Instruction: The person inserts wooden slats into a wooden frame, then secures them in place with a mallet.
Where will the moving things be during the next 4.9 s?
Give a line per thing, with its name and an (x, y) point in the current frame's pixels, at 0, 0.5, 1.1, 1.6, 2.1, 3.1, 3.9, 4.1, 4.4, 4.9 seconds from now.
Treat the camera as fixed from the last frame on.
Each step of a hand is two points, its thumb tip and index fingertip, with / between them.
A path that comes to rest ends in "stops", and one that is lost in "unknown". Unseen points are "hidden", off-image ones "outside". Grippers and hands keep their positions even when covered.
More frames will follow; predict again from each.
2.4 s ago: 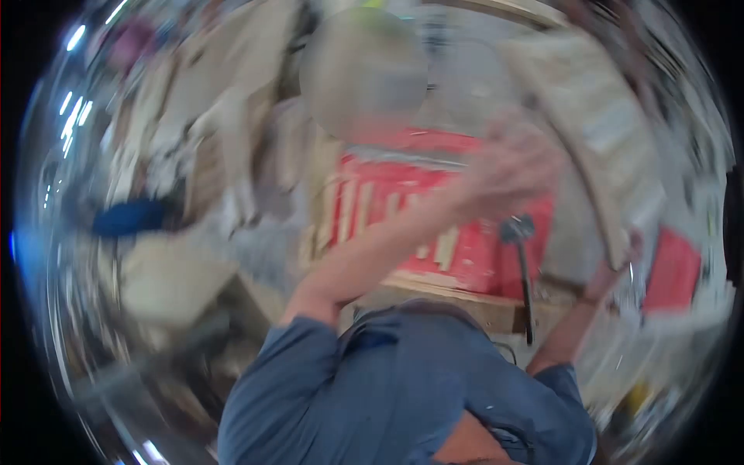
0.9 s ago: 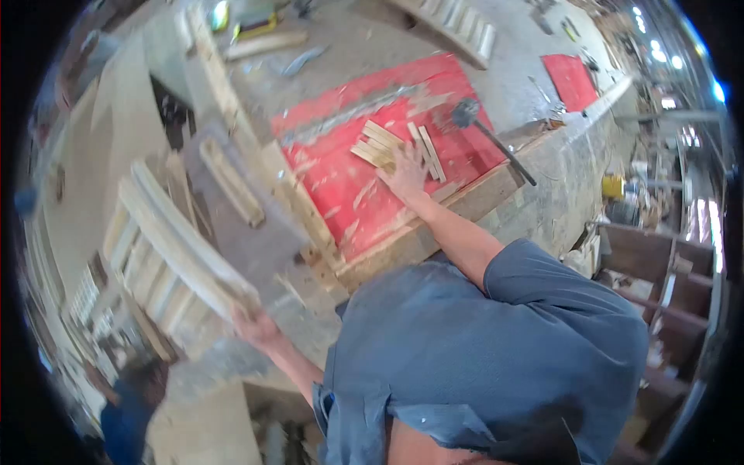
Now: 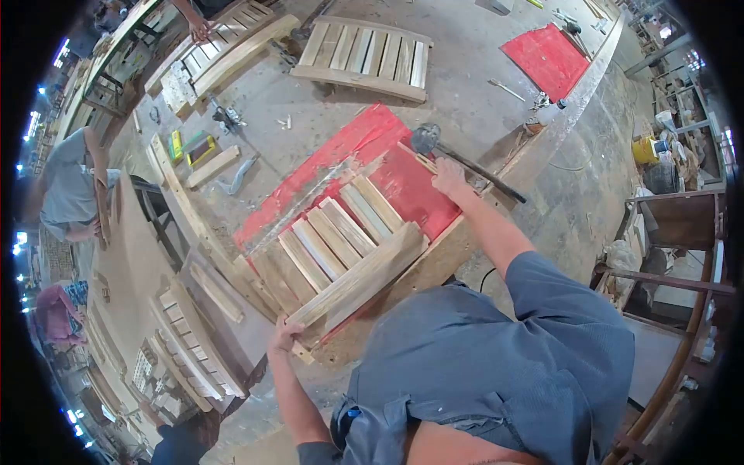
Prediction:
slatted wooden frame with pale rail: (339, 242) (334, 248) (339, 264) stops
curved wooden rail: (355, 279) (363, 277) (236, 238) stops
bunch of thin wooden spacer strips: (428, 163) (384, 174) (305, 241) (309, 262) (300, 271) (300, 253) (333, 249) (336, 246) (346, 236) (344, 208)
left hand: (300, 327)/(294, 315) (357, 288)/(343, 269) (298, 232)/(307, 235) (292, 287)/(291, 292) (285, 279)/(281, 278) (288, 251)/(286, 243) (300, 253)/(292, 249) (314, 252)/(305, 249) (315, 230)/(312, 218) (328, 216)/(326, 203)
right hand: (434, 177)/(438, 164) (390, 177)/(388, 169) (316, 242)/(314, 235) (310, 254)/(321, 247) (298, 261)/(309, 254) (303, 251)/(312, 240) (325, 249)/(331, 243) (327, 247)/(331, 241) (340, 240)/(344, 234) (331, 209)/(338, 205)

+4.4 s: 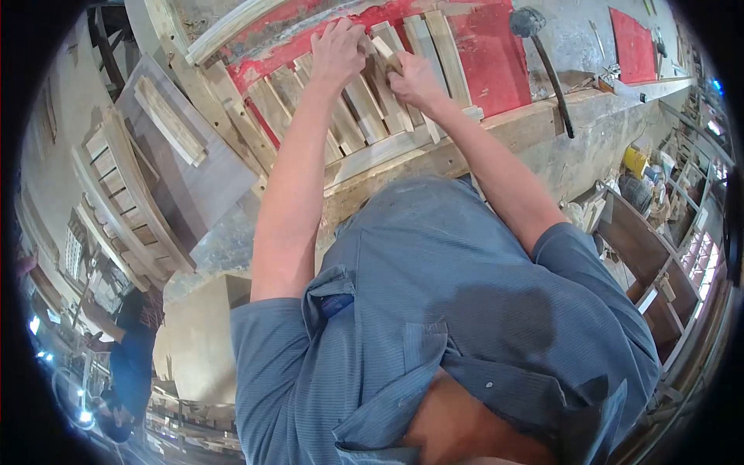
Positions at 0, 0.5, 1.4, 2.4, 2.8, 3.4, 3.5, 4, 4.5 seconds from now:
curved wooden rail: (241, 19) (241, 19) (241, 19) (320, 47) (321, 40) (338, 42) (338, 42) (290, 11) (340, 59)
bunch of thin wooden spacer strips: (399, 70) (411, 37) (430, 35) (359, 99) stops
black rubber mallet: (539, 49) (539, 49) (539, 49) (539, 49) (532, 43) outside outside (524, 72) (520, 72)
left hand: (359, 46)/(363, 30) (384, 36)/(388, 19) (410, 24)/(415, 17) (367, 27)/(354, 12) (375, 25)/(353, 7) (367, 18)/(345, 8) (370, 21)/(346, 11) outside (385, 49)/(377, 18)
right hand: (392, 71)/(396, 66) (402, 29)/(409, 29) (445, 41)/(446, 42) (530, 38)/(537, 39) (527, 46)/(525, 42) unknown

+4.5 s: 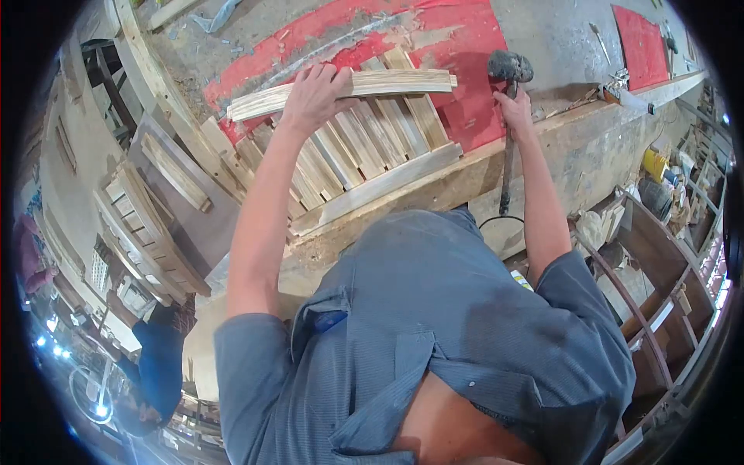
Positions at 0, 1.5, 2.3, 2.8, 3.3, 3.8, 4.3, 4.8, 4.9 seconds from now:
curved wooden rail: (339, 85) (289, 88) (301, 82) (302, 86) (285, 94) (296, 89) (292, 87) (283, 100) (281, 104)
black rubber mallet: (510, 95) outside outside outside outside (460, 84) outside (314, 6) (282, 25)
left hand: (355, 96)/(344, 66) (310, 87)/(288, 78) (389, 54)/(370, 34) (384, 55)/(361, 34) (303, 78)/(299, 76) stops
right hand: (496, 90)/(502, 91) outside (216, 6)/(209, 2) outside outside (470, 104)/(470, 95) outside unknown

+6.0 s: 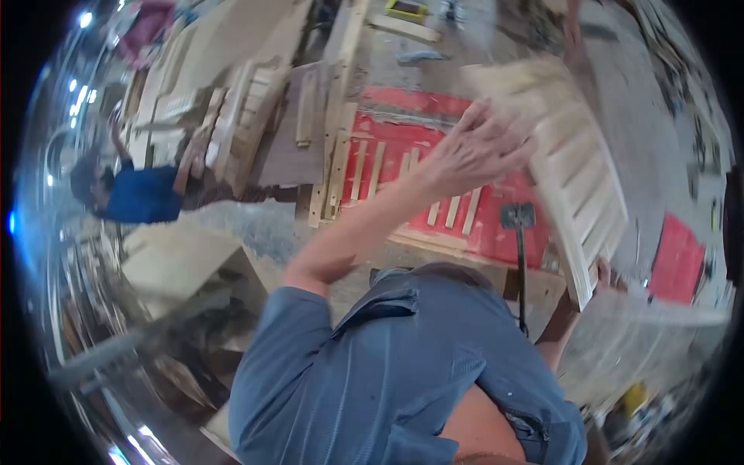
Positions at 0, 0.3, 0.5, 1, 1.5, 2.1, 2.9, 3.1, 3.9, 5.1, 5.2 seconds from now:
slatted wooden frame with pale rail: (564, 169) (623, 153) (616, 151) stops
curved wooden rail: (520, 77) (601, 119) (605, 98) (605, 98) (605, 98) (605, 98) hidden hidden hidden hidden hidden
bunch of thin wooden spacer strips: (418, 188) (418, 188) (418, 188) (403, 176) (377, 173) (417, 173) (368, 140) (504, 192) (567, 250) (409, 171) (409, 172)
slatted wooden frame with darker rail: (250, 116) (250, 116) (250, 116) (250, 116) (250, 116) (242, 127) (313, 128) (404, 165) (420, 195) stops
curved wooden rail: (232, 114) (232, 114) (232, 114) (232, 114) (232, 114) (221, 130) (306, 130) (394, 165) (438, 152) hidden hidden
left hand: (490, 164)/(508, 150) (369, 178)/(351, 152) (268, 163)/(244, 155) (246, 154)/(221, 145) (216, 180)/(208, 194) (223, 173)/(232, 173) (268, 186)/(267, 171) (330, 197)/(332, 180) (419, 160)/(422, 143) (364, 174)/(362, 175) (365, 175)/(363, 175)
right hand: (597, 264)/(595, 247) (604, 164)/(599, 163) (545, 149)/(544, 142) (381, 173)/(435, 166) (343, 174)/(382, 147) (392, 185)/(409, 170) (359, 162)/(363, 141) (477, 200)/(493, 191) (552, 245)/(561, 238) (384, 156)/(392, 160) (387, 158)/(396, 161)

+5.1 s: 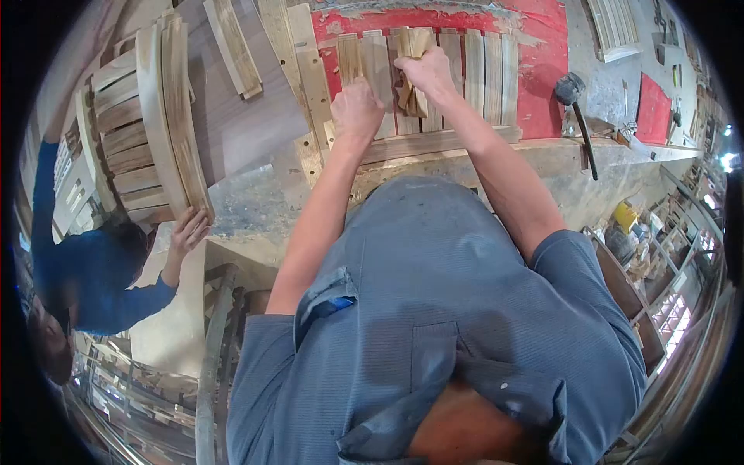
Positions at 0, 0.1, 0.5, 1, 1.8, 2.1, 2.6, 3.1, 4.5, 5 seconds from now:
bunch of thin wooden spacer strips: (412, 67) (409, 68) (392, 77) (396, 63) (400, 60) (428, 65) (424, 55) (407, 60) (456, 56) (489, 92)
left hand: (370, 92)/(363, 95) (371, 93)/(364, 94) (371, 93)/(364, 91) (369, 94)/(363, 95) (353, 38)/(346, 37) (368, 87)/(360, 95) (401, 31)/(401, 25) (398, 30)/(394, 25) (447, 33)/(448, 25) (476, 34)/(479, 26)
right hand: (400, 61)/(405, 62) (398, 61)/(405, 61) (385, 82)/(390, 73) (390, 71)/(401, 67) (389, 71)/(397, 63) (405, 65)/(427, 53) (423, 69)/(434, 56) (413, 72)/(420, 61) (465, 61)/(468, 58) (489, 73)/(489, 72)

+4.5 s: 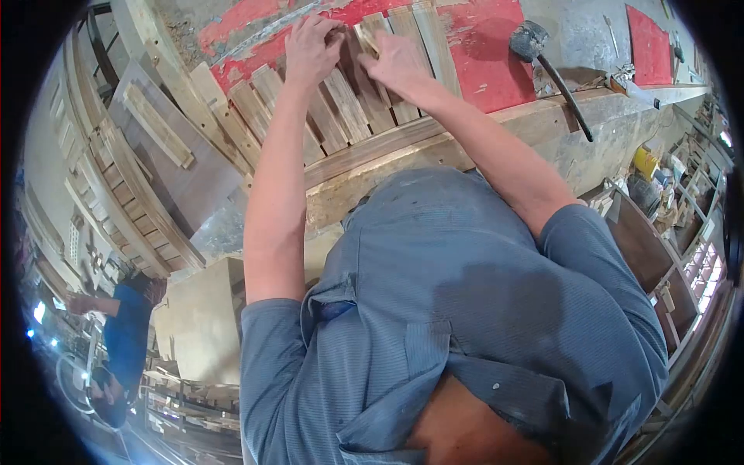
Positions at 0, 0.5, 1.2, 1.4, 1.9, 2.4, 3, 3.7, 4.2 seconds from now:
bunch of thin wooden spacer strips: (374, 46) (422, 75) (397, 76) (388, 51) (419, 26) (338, 95) stops
curved wooden rail: hidden hidden outside outside outside outside (331, 7) (323, 2) outside
left hand: (340, 33)/(339, 24) (375, 19)/(377, 9) (382, 13)/(381, 1) (386, 2)/outside (403, 17)/(404, 10) outside outside outside outside
right hand: (369, 56)/(376, 49) (403, 58)/(407, 56) (403, 85)/(409, 77) (400, 65)/(405, 61) (415, 43)/(418, 44) (419, 59)/(449, 56) (512, 52)/(521, 57) (533, 64)/(537, 53) (532, 61)/(540, 52)

